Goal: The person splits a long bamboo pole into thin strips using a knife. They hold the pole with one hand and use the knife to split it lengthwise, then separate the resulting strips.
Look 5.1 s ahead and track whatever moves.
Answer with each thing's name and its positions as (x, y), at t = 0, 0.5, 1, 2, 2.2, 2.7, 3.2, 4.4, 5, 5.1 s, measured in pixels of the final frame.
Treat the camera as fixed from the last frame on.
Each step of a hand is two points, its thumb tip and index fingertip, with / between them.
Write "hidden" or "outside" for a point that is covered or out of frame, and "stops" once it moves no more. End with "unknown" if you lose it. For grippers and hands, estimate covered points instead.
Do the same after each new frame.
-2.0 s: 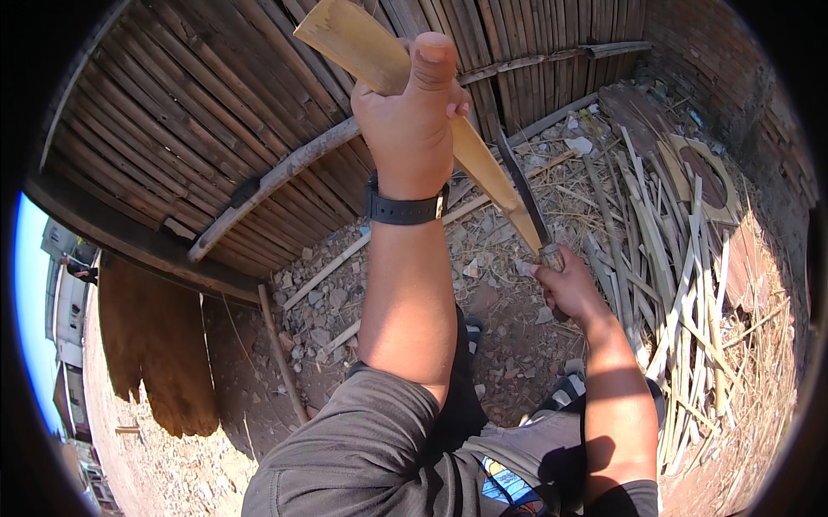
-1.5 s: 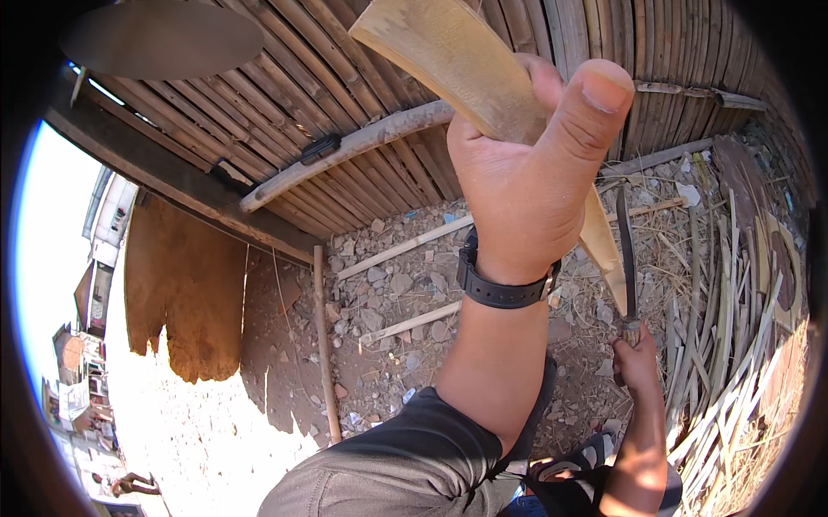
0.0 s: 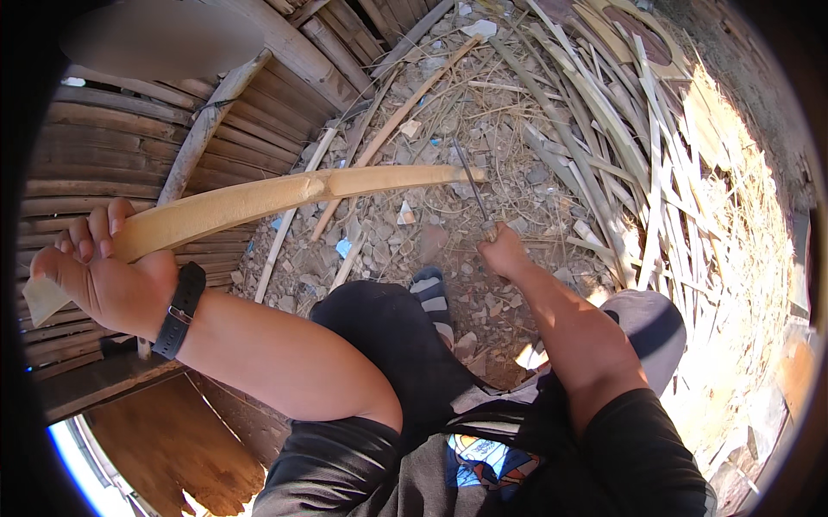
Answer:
flat bamboo slat: (291, 191) (299, 190) (300, 188) (301, 188) (299, 188) (307, 185) (301, 189) (633, 455) hidden hidden
long knife with wooden handle: (476, 194) (470, 194) (452, 191) (425, 181) (389, 180) (414, 169) (427, 175) (638, 168) (690, 90) (689, 92)
left hand: (40, 261)/(65, 253) (41, 244)/(64, 254) (56, 230)/(68, 239) (51, 239)/(69, 243) (44, 241)/(64, 256) (48, 235)/(60, 246) (46, 244)/(60, 251) unknown
right hand: (474, 241)/(484, 225) (464, 241)/(476, 233) (453, 247)/(465, 231) (442, 250)/(451, 231) (434, 248)/(438, 222) (446, 246)/(457, 222) (442, 246)/(454, 229) (631, 204)/(636, 196) (676, 197)/(678, 194) (678, 195)/(679, 192)

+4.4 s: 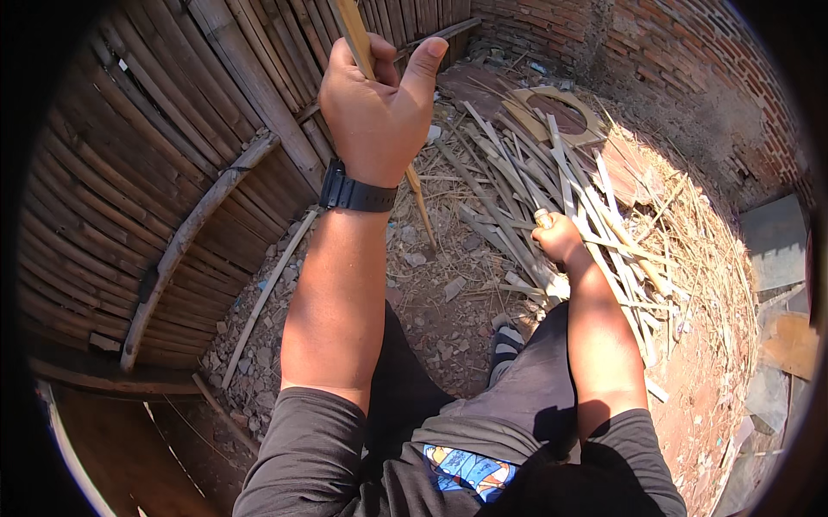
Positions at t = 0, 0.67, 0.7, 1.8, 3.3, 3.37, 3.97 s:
flat bamboo slat: (409, 171) (669, 242) (671, 243) (612, 119) (395, 134) (391, 135) (399, 134)
long knife with wooden handle: (537, 209) (567, 142) (566, 143) (593, 177) outside outside (297, 16)
left hand: (449, 47)/(388, 55) (640, 267)/(643, 228) (642, 269)/(645, 231) (603, 151)/(596, 117) (430, 1)/(444, 49) (430, 3)/(441, 51) (291, 40)/(332, 64)
right hand: (535, 235)/(541, 231) (572, 222)/(577, 222) (572, 220)/(578, 220) (584, 211)/(588, 211) (418, 55)/outside (401, 67)/outside (380, 92)/(402, 64)

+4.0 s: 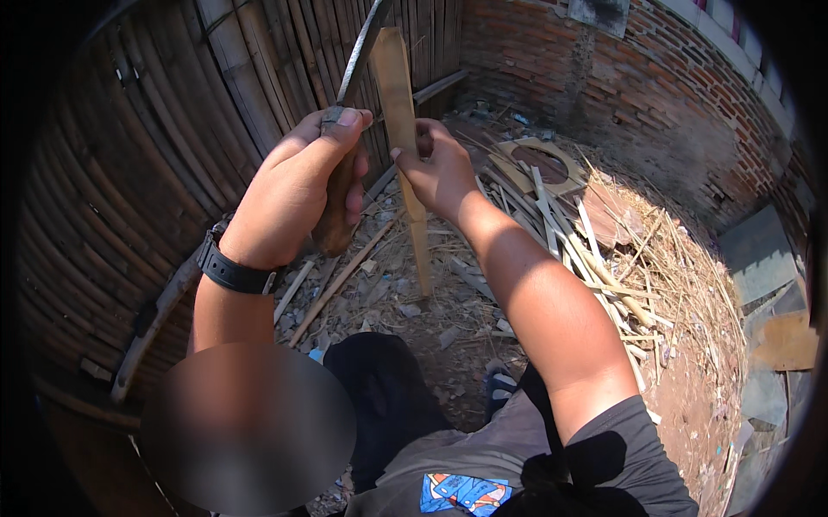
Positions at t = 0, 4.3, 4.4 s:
flat bamboo slat: (411, 194) (425, 178) (425, 178)
right hand: (398, 154)/(416, 127) (616, 318)/(621, 307) (614, 319)/(620, 309)

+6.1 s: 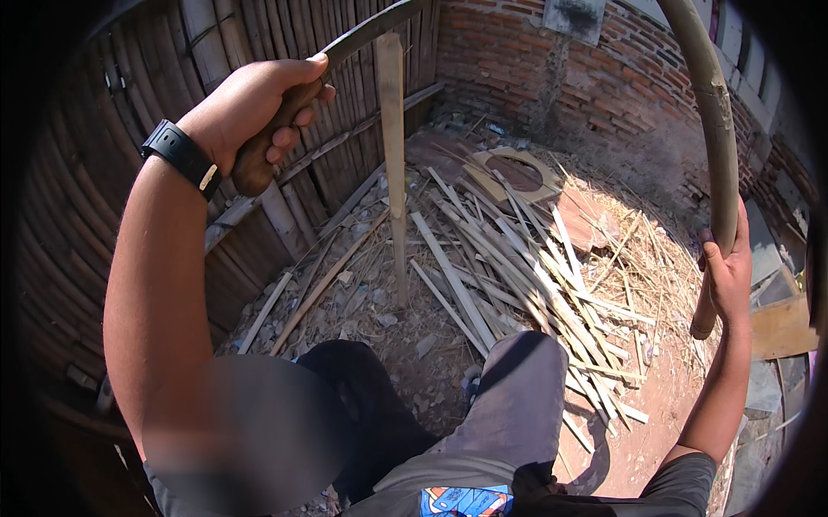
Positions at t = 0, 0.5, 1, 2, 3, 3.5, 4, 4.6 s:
long knife with wooden handle: (344, 47) (334, 47) (336, 61) (330, 85) (349, 116) (359, 144) (367, 163) (373, 167)
thick round bamboo stick: (718, 129) (649, 101) (598, 116) (590, 115) (663, 122) (550, 174) (533, 193) (615, 129)
left hand: (320, 60)/(327, 99) (309, 61)/(315, 102) (311, 67)/(319, 106) (310, 97)/(299, 141) (334, 129)/(317, 165) (344, 160)/(325, 190) (352, 176)/(330, 199) (361, 189)/(342, 212)
right hand: (706, 237)/(726, 192) (699, 239)/(701, 174) (668, 253)/(662, 184) (651, 255)/(654, 181) (649, 228)/(668, 165) (607, 284)/(612, 215) (600, 298)/(594, 236) (616, 253)/(635, 192)

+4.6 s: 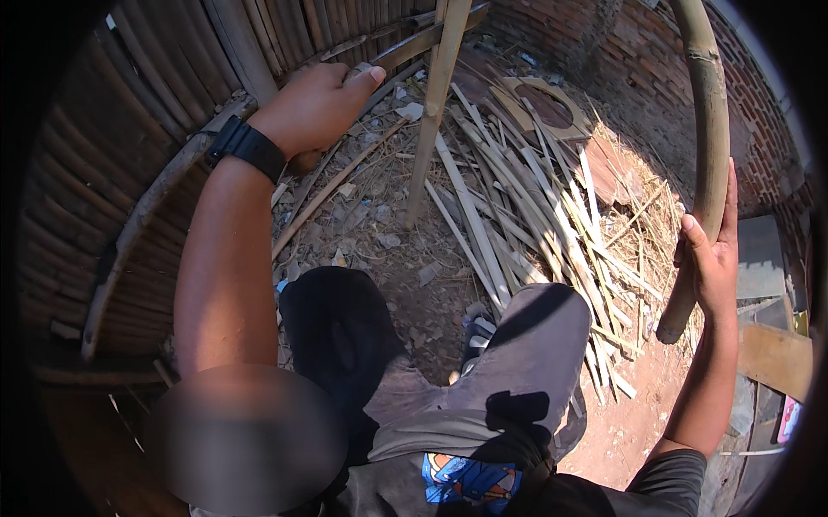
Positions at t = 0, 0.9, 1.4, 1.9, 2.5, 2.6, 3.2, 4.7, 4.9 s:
long knife with wooden handle: (404, 52) (402, 80) (398, 84) (412, 84) (402, 73) (403, 76) (402, 81) (396, 90) (397, 86)
thick round bamboo stick: (709, 90) (563, 130) (673, 100) (544, 125) (618, 77) (530, 117) (675, 67) (510, 104) (610, 68)
left hand: (385, 76)/(354, 105) (387, 96)/(359, 120) (386, 102)/(358, 132) (405, 100)/(375, 128) (391, 88)/(364, 117) (395, 93)/(366, 118) (398, 93)/(370, 121) (386, 124)/(356, 137) (385, 123)/(357, 138)
right hand: (683, 224)/(713, 165) (619, 250)/(636, 186) (667, 205)/(692, 151) (604, 249)/(606, 189) (614, 197)/(635, 142) (589, 229)/(593, 171) (650, 161)/(674, 126) (582, 225)/(586, 190) (622, 182)/(625, 157)

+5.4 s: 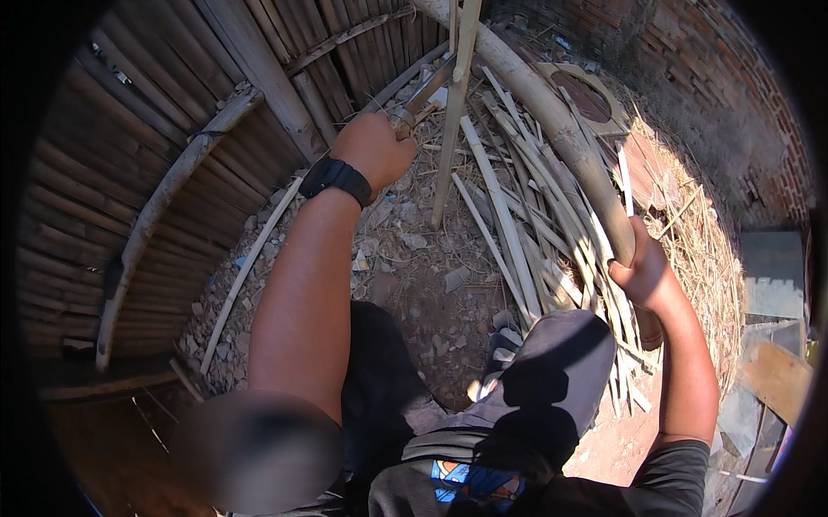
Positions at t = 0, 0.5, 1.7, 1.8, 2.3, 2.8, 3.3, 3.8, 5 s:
long knife with wooden handle: (427, 93) (441, 94) (432, 138) (433, 138) (425, 143) (425, 167) (428, 165) (423, 180) (428, 199)
thick round bamboo stick: (554, 116) (728, 92) (522, 141) (523, 143) (643, 114) (499, 162) (636, 121) (505, 169) (496, 221)
left hand: (414, 138)/(385, 145) (419, 142)/(396, 143) (411, 182)/(390, 181) (412, 185)/(390, 183) (407, 183)/(386, 181) (409, 205)/(389, 205) (409, 202)/(394, 203) (405, 215)/(392, 213) (413, 234)/(400, 235)
right hand: (616, 265)/(628, 219) (696, 224)/(707, 199) (602, 273)/(605, 242) (602, 272)/(605, 243) (643, 226)/(650, 201) (581, 276)/(581, 252) (620, 229)/(628, 209) (585, 273)/(582, 251) (568, 315)/(572, 300)

